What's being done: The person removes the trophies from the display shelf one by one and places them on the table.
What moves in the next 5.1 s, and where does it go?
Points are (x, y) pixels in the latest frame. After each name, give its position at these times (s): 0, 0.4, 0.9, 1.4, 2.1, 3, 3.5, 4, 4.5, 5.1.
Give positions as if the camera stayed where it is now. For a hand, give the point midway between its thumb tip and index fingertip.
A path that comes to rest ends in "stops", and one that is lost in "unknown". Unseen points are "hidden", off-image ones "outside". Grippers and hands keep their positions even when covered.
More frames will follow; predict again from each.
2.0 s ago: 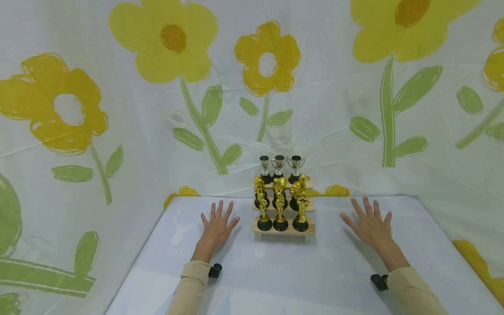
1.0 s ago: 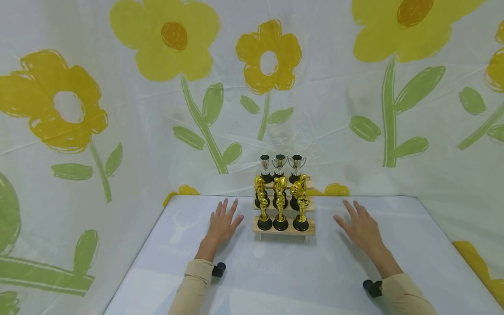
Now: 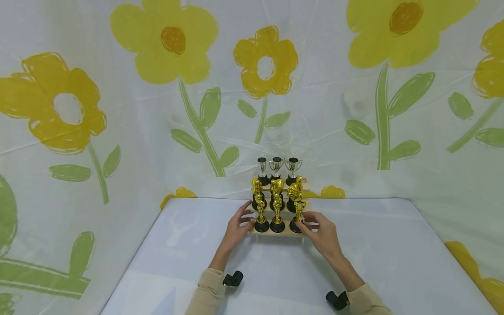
gold statuette trophy with black base: (298, 217) (298, 217) (298, 218) (299, 218) (323, 214) (323, 206) stops
right hand: (298, 221) (295, 223) (296, 224) (296, 224) (319, 223) (321, 213) stops

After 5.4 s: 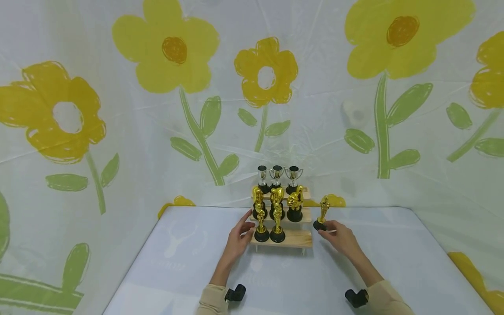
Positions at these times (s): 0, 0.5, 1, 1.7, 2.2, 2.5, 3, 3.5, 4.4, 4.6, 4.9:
right hand: (322, 229) (316, 235) (311, 234) (298, 232) (284, 231) (279, 231) (275, 232) (275, 232) (275, 232) (275, 233) (280, 235)

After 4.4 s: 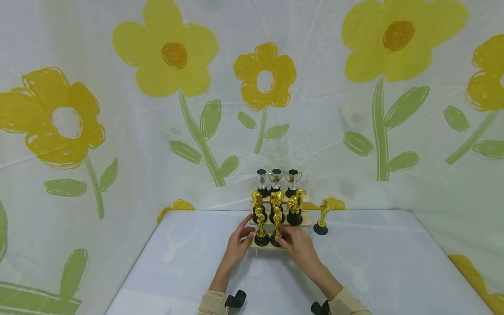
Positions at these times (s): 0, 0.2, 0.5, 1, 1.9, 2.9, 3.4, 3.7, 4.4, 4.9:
gold statuette trophy with black base: (278, 229) (278, 229) (282, 231) (295, 233) (317, 232) (335, 226) (339, 221) stops
right hand: (275, 236) (275, 236) (280, 238) (293, 240) (314, 240) (332, 234) (336, 229) stops

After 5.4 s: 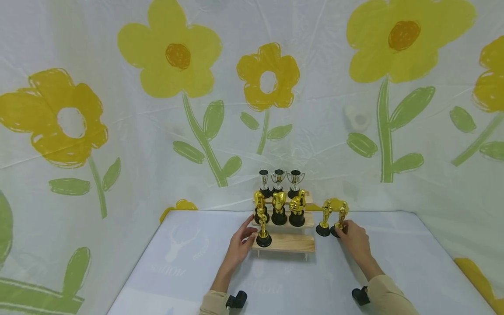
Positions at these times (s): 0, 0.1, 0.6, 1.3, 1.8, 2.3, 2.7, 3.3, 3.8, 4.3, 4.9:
right hand: (340, 229) (340, 229) (340, 229) (340, 230) (338, 235) (331, 240) (318, 240) (290, 238) (271, 236) (261, 236) (260, 237)

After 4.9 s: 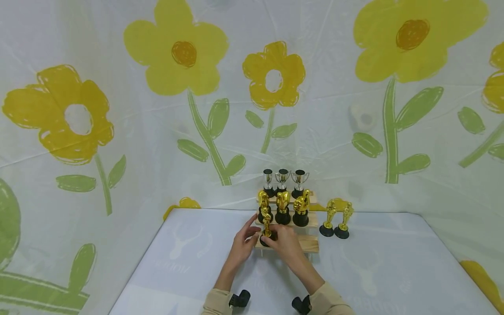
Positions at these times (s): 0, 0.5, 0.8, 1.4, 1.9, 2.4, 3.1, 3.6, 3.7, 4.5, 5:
gold statuette trophy with black base: (267, 229) (267, 230) (268, 230) (269, 232) (278, 237) (293, 237) (324, 233) (349, 227) (352, 227) (362, 221) (362, 221)
right hand: (263, 236) (263, 236) (263, 237) (266, 242) (275, 249) (289, 246) (321, 239) (344, 237) (347, 237) (358, 231) (359, 231)

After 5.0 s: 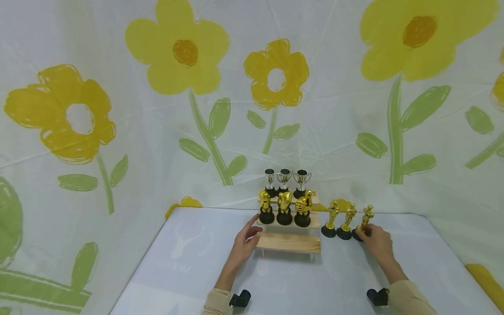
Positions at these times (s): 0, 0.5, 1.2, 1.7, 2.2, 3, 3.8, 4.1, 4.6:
right hand: (361, 233) (362, 233) (362, 234) (361, 235) (360, 246) (347, 242) (326, 230) (317, 224) (307, 213)

